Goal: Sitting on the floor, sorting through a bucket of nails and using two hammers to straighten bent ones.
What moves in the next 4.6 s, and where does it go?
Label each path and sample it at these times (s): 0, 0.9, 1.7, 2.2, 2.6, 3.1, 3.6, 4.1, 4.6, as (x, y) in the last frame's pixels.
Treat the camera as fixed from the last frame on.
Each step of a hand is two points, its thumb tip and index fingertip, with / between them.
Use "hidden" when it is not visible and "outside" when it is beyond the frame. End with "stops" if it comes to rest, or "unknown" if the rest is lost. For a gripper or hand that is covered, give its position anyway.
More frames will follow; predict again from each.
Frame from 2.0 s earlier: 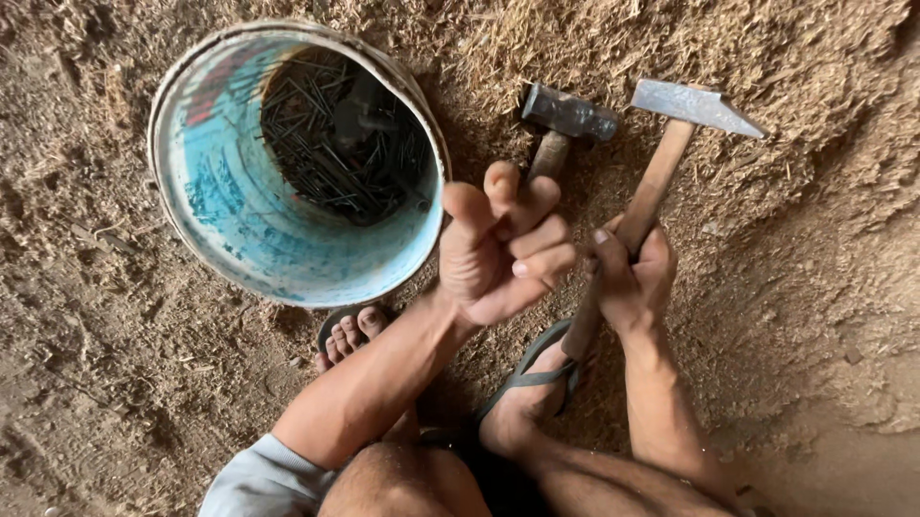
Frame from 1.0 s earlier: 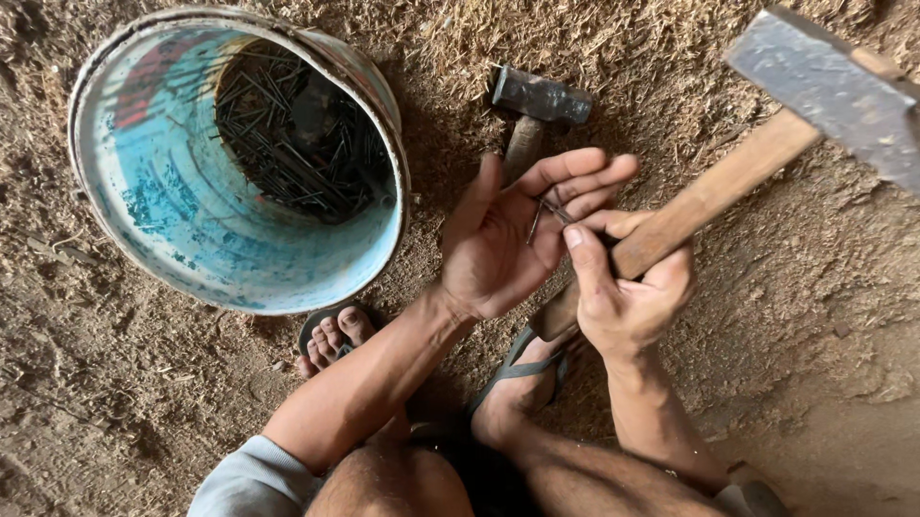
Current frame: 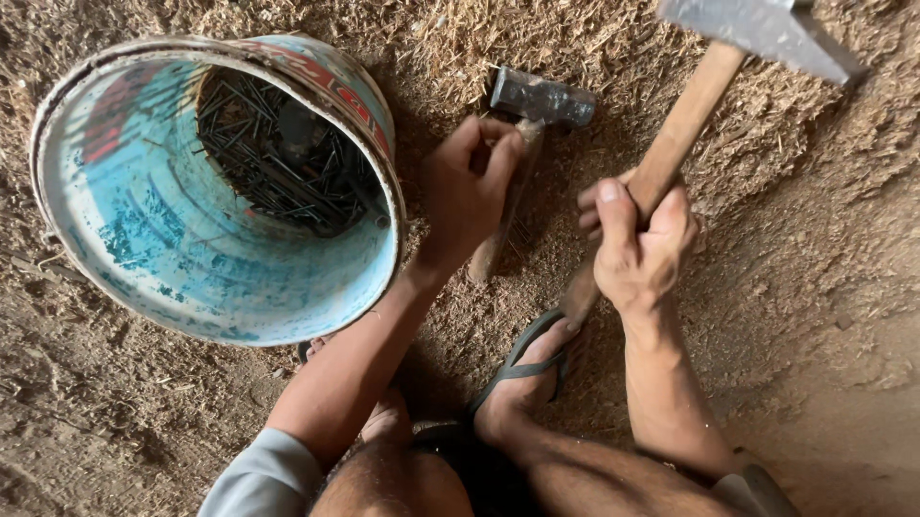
long wooden-handled cross-peen hammer: (686, 118) (588, 174) (635, 192) (634, 168) (711, 196) (705, 169) (731, 166) (691, 118) (692, 112)
thin metal nail: (529, 125) (528, 114) (534, 93) hidden hidden hidden hidden hidden hidden
thin metal nail: hidden hidden hidden hidden hidden hidden (593, 227) (570, 208) (537, 116)
left hand: (518, 138)/(520, 138) (515, 113)/(499, 146) (514, 109)/(506, 129) (529, 227)/(515, 219) (494, 148)/(607, 166) (491, 152)/(616, 166) (585, 231)/(604, 223) (567, 219)/(567, 223) (525, 134)/(525, 144)
right hand: (611, 188)/(604, 202) (582, 226)/(602, 235) (599, 236)/(619, 259) (619, 219)/(607, 232) (578, 244)/(599, 259) (579, 243)/(599, 245) (598, 234)/(615, 233) (588, 196)/(604, 198) (616, 184)/(609, 188)

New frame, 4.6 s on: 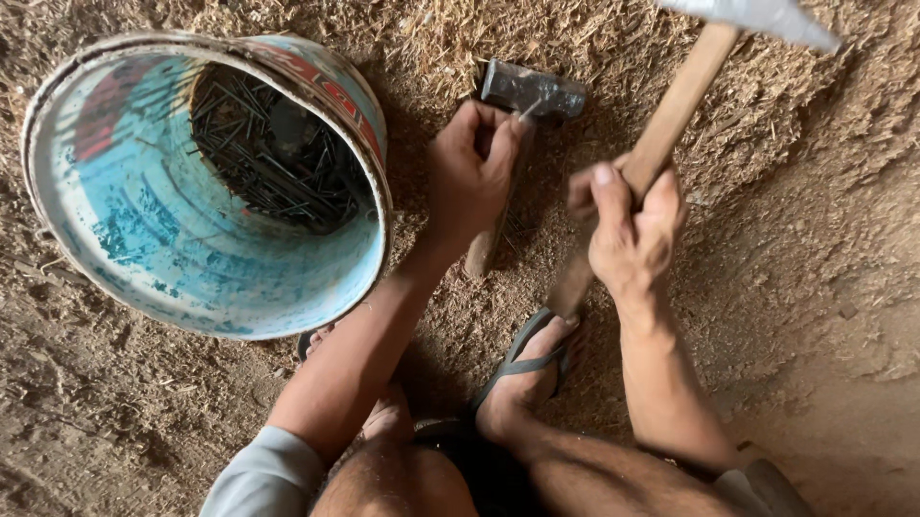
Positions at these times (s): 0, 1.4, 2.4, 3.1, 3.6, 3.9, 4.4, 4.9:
long wooden-handled cross-peen hammer: (681, 101) (571, 163) (669, 174) (712, 167) (668, 134) (712, 133) (778, 134) (717, 119)
thin metal nail: hidden hidden hidden hidden hidden hidden (585, 214) (553, 139)
left hand: (518, 129)/(518, 138) (514, 106)/(509, 128) (524, 149)/(568, 168) (488, 146)/(635, 142) (486, 148)/(620, 140) (512, 152)/(592, 154) (552, 194)/(568, 201) (541, 150)/(541, 157)
right hand: (608, 175)/(603, 179) (577, 218)/(589, 235) (597, 232)/(600, 240) (573, 220)/(597, 234) (564, 215)/(600, 213) (574, 219)/(587, 216) (606, 205)/(630, 197) (610, 172)/(610, 178)

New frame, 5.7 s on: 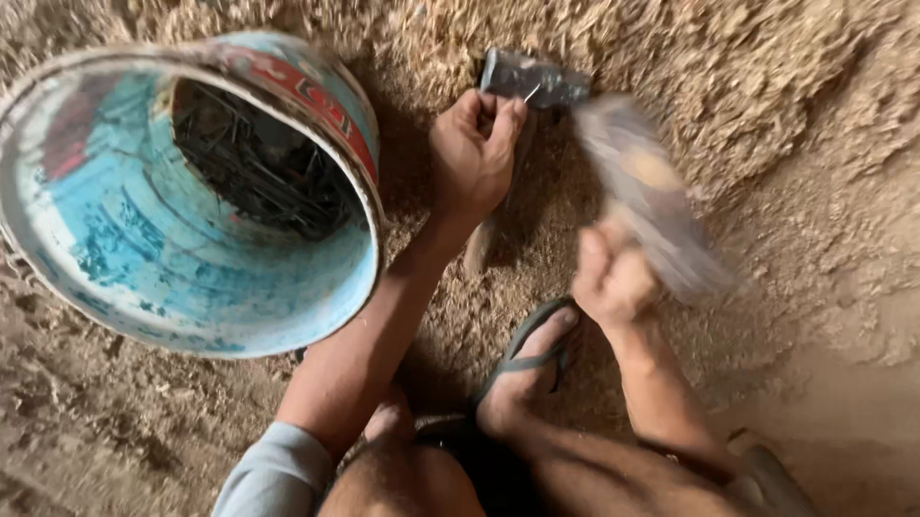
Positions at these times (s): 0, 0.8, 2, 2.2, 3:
long wooden-handled cross-peen hammer: (632, 208) (590, 155) (715, 161) (736, 164) (744, 99)
left hand: (517, 100)/(509, 129) (514, 102)/(510, 120) (564, 184)/(595, 144) (553, 203)/(572, 114) (560, 188)/(559, 174)
right hand: (612, 206)/(635, 217) (580, 205)/(605, 211) (574, 214)/(600, 223) (591, 207)/(606, 218) (604, 157)/(619, 168)

